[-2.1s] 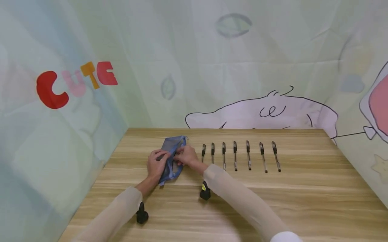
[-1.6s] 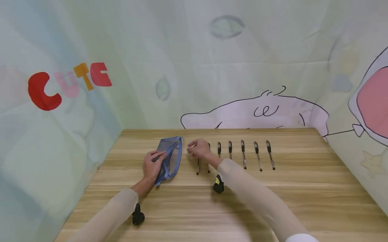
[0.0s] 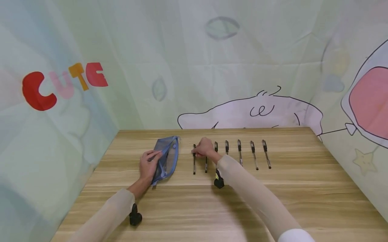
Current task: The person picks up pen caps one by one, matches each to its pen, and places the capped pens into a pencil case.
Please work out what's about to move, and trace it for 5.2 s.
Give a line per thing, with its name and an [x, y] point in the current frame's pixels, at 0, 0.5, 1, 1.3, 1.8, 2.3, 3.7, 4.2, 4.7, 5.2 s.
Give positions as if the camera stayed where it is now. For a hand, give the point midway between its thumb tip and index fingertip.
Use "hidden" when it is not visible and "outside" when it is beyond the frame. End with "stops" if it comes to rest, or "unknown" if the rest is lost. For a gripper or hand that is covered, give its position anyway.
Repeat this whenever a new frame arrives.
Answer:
black capped gel pen: [194, 159] [189, 155] [179, 155] [176, 158] [171, 160] [170, 159] hidden hidden hidden hidden
black capped gel pen: [206, 159] [206, 159] [206, 159] [206, 159] [206, 159] [206, 159] [206, 159] [206, 157] [205, 158] [196, 153]
right hand: [187, 152] [183, 145] [176, 145] [172, 149] [166, 153] [163, 153] [200, 145] [200, 151] [195, 151] [189, 145]

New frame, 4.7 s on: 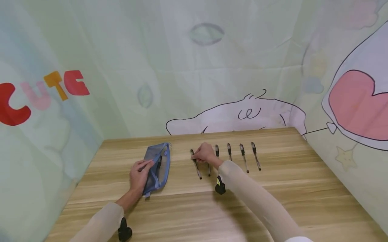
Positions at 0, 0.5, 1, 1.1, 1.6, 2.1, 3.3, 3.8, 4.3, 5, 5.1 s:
black capped gel pen: [196, 164] [187, 160] [168, 161] [166, 163] [161, 168] [161, 169] hidden hidden hidden hidden hidden
right hand: [186, 157] [179, 152] [165, 153] [162, 155] [156, 161] [155, 167] [171, 157] [195, 149] [201, 153] [201, 158] [201, 158]

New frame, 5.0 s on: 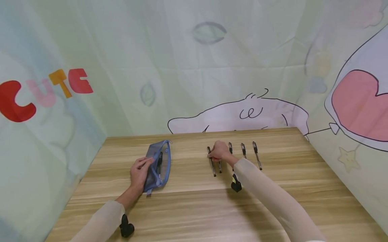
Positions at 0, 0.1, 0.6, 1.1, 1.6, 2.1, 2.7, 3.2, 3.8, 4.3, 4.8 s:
black capped gel pen: [212, 161] [212, 161] [198, 160] [171, 163] [166, 162] [161, 165] [162, 166] [161, 167] [161, 168] hidden hidden
right hand: [202, 157] [202, 157] [189, 154] [166, 155] [161, 155] [155, 159] [157, 162] [156, 164] [160, 161] [187, 151] [210, 145]

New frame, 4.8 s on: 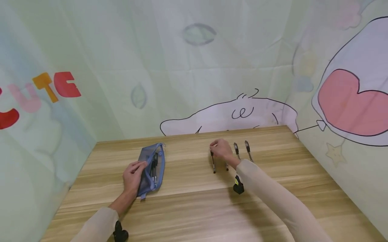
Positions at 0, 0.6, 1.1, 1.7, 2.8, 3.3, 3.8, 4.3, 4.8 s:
black capped gel pen: [213, 159] [213, 159] [212, 159] [212, 159] [175, 163] [164, 161] [157, 168] stops
right hand: [204, 146] [205, 150] [203, 153] [200, 154] [168, 154] [160, 153] [153, 159] [152, 170] [152, 170]

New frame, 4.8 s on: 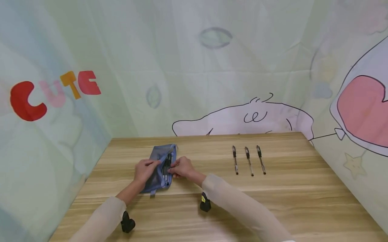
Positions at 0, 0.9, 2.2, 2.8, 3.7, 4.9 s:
black capped gel pen: [235, 160] [235, 160] [235, 160] [235, 160] [234, 159] [174, 166]
right hand: [163, 169] [161, 168] [165, 164] [212, 148] [225, 152] [169, 155]

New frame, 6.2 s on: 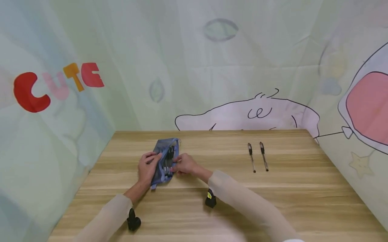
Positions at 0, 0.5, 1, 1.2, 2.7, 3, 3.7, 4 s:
right hand: [165, 165] [163, 164] [160, 165] [159, 165] [239, 140] [246, 142] [241, 147] [238, 148]

